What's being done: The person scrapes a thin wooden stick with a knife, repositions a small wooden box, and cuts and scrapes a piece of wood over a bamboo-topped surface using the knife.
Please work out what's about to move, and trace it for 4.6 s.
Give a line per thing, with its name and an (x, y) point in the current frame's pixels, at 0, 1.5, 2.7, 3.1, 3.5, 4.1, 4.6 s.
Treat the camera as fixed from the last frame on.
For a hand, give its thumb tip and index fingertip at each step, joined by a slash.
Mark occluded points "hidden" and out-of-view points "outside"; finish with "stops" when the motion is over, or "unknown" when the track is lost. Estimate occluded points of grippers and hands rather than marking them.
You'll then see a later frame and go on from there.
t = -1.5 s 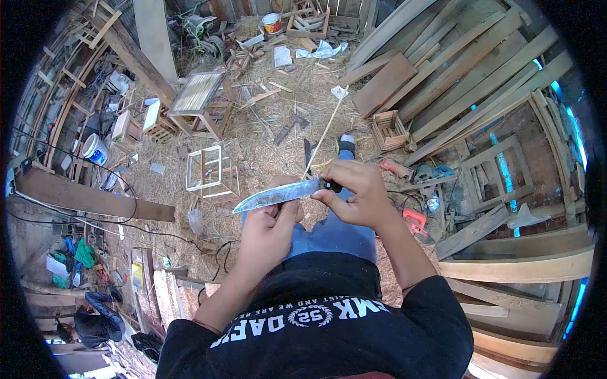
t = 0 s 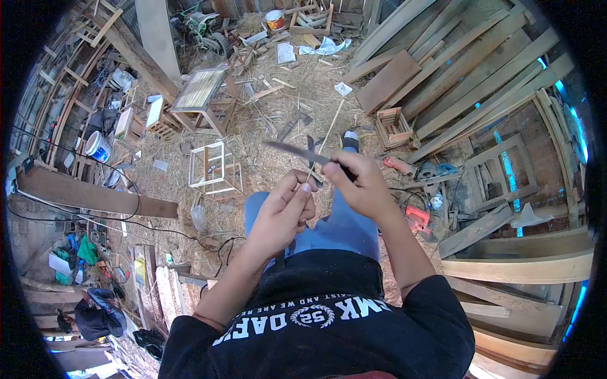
knife with black handle: (311, 156) (298, 182) (295, 201) (308, 176) (355, 111) (329, 121) (298, 178)
thin wooden stick: (325, 138) hidden (326, 147) (315, 146) (309, 168) (313, 165) (314, 158)
left hand: (307, 183)/(316, 190) (291, 187)/(299, 196) (300, 210)/(306, 218) (294, 194)/(303, 203) (288, 209)/(296, 218) (303, 188)/(311, 200) (301, 186)/(312, 194)
right hand: (326, 166)/(333, 168) (315, 186)/(328, 177) (315, 206)/(333, 189) (328, 181)/(342, 169) (359, 134)/(353, 147) (317, 151)/(321, 157) (319, 190)/(339, 187)

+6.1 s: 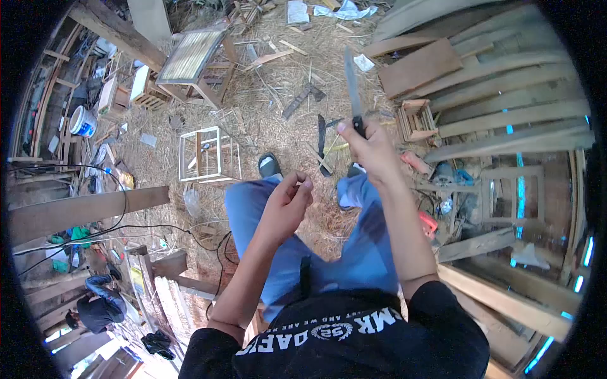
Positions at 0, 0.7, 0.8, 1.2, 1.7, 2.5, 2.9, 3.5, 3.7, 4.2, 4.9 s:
knife with black handle: (355, 97) (331, 97) (332, 98) (331, 58) (342, 34) (249, 13) (248, 33) (242, 40) (241, 41) (247, 28) (238, 19)
long pale bamboo strip: hidden hidden hidden hidden hidden (224, 36) (224, 36) (224, 36) (224, 36) (231, 33) (214, 26)
left hand: (310, 183)/(311, 189) (298, 119)/(296, 121) (294, 114)/(291, 117) (280, 75)/(281, 76) (261, 47)/(261, 49) (201, 33)/(200, 36) (208, 32)/(207, 31) stops
right hand: (340, 125)/(341, 135) (323, 110)/(323, 115) (325, 110)/(326, 116) (326, 68)/(326, 75) (336, 43)/(338, 49) (250, 16)/(256, 19) (250, 35)/(256, 35) (248, 43)/(249, 40) (248, 43)/(249, 41) (245, 32)/(247, 32) (235, 25)/(236, 26)

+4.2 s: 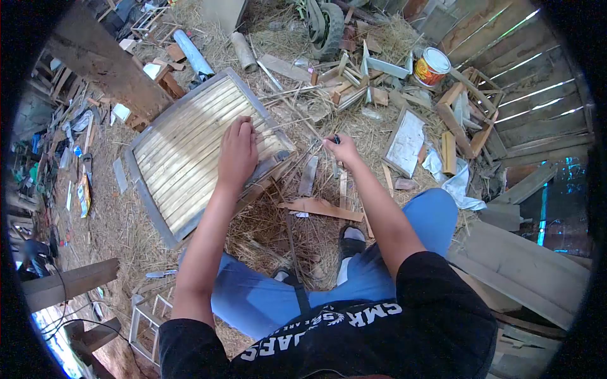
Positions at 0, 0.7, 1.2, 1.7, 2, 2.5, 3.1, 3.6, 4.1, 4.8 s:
knife with black handle: (332, 135) (331, 118) (316, 129) (304, 136) (318, 106) (385, 120) (358, 144) (349, 119) (338, 89) (401, 68)
thin wooden stick: (284, 126) (279, 125) (273, 120) (264, 121) (267, 113) (322, 106) (346, 112) (293, 100) (279, 106) (262, 123)
flat rectangular wooden block: (319, 110) (319, 110) (319, 110) (319, 110) (319, 110) (319, 110) (319, 110) (315, 111) (326, 115) (353, 93)
long pale bamboo strip: (302, 117) (284, 87) (287, 102) (288, 129) (288, 129) (288, 129) (288, 129) (288, 129) (288, 129) hidden
left hand: (253, 133)/(251, 128) (250, 134)/(247, 127) (247, 136)/(244, 128) (238, 131)/(234, 125) (243, 128)/(240, 122) (290, 116)/(290, 113) (330, 121)/(329, 119) (274, 132)/(275, 129) (258, 140)/(262, 138) (242, 138)/(245, 134)
right hand: (323, 143)/(326, 142) (317, 129)/(318, 128) (314, 136)/(314, 137) (305, 149)/(309, 150) (310, 115)/(309, 120) (379, 130)/(375, 134) (358, 152)/(360, 156) (319, 123)/(318, 119) (335, 115)/(337, 99) (388, 76)/(385, 86)

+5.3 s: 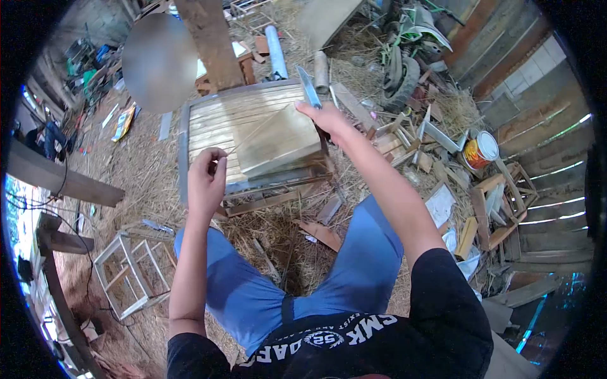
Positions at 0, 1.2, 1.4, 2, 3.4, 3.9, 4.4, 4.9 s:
knife with black handle: (311, 93) (263, 126) (260, 129) (260, 129) (198, 99) (201, 94) (202, 98) (165, 67)
thin wooden stick: (256, 130) (254, 143) (249, 143) hidden hidden hidden hidden hidden
small wooden box with white top: (244, 55) (244, 55) (244, 55) (244, 55) (244, 55) (213, 62) (209, 62) (129, 66)
flat rectangular wooden block: (278, 142) (264, 140) (263, 137) (270, 131) stops
left hand: (224, 159)/(222, 156) (233, 152)/(231, 147) (231, 156)/(229, 149) (227, 164)/(217, 140) (171, 93)/(172, 101) (198, 75)/(199, 86) (197, 75)/(197, 82) (132, 79)/(133, 84)
right hand: (299, 109)/(308, 118) (278, 135)/(285, 126) (281, 138)/(282, 125) (281, 139)/(281, 123) (189, 105)/(189, 115) (192, 100)/(186, 110) (193, 103)/(188, 114) (157, 77)/(154, 87)

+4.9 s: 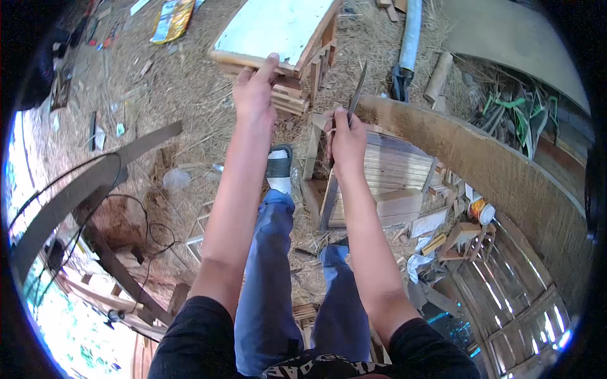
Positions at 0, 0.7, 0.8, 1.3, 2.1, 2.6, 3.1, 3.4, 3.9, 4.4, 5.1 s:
knife with black handle: (356, 98) (379, 279) (402, 287) (402, 306) (391, 251) (387, 262) (383, 254) (388, 258) (421, 252) (441, 224) (414, 203)
small wooden box with white top: (277, 38) (251, 319) (284, 352) (350, 334) (357, 258) (356, 273) (354, 267) (356, 271) (360, 261) stops
left hand: (275, 58)/(269, 60) (255, 332)/(238, 320) (265, 367)/(250, 356) (323, 364)/(317, 352) (336, 266)/(328, 262) (332, 277)/(322, 277) (337, 274)/(327, 269) (336, 277)/(327, 269) (387, 279)/(383, 270) (389, 241)/(398, 223) (383, 233)/(393, 218)
right hand: (339, 109)/(327, 117) (364, 290)/(355, 289) (385, 299)/(377, 293) (388, 317)/(388, 308) (377, 257)/(386, 249) (377, 271)/(385, 261) (373, 263)/(380, 255) (382, 267)/(386, 261) (419, 261)/(415, 258) (433, 238)/(431, 234) (415, 216)/(421, 211)

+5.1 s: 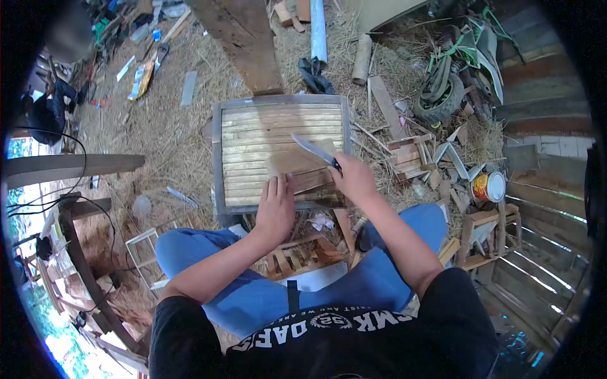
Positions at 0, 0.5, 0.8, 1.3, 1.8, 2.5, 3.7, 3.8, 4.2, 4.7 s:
knife with black handle: (317, 152) (327, 151) (329, 155) (368, 169) (355, 179) (350, 156) (376, 161) (369, 165) (357, 164) (350, 163)
thin wooden stick: (311, 171) (299, 175) (295, 179) (307, 169) (320, 172) (312, 166) (334, 183) (328, 185) (316, 190) (311, 183)
left hand: (289, 203)/(289, 175) (264, 191)/(266, 177) (265, 193)/(262, 186) (271, 182)/(270, 177) (290, 198)/(294, 183) (287, 185)/(285, 185) (307, 201)/(308, 204) (303, 204)/(306, 208) (289, 201)/(295, 204) (283, 197)/(285, 194)
right hand: (331, 170)/(338, 162) (332, 169)/(338, 162) (332, 172)/(340, 159) (361, 182)/(362, 175) (351, 189)/(351, 185) (332, 162)/(350, 162) (356, 180)/(354, 178) (351, 180)/(352, 183) (338, 181)/(338, 188) (332, 180)/(335, 186)

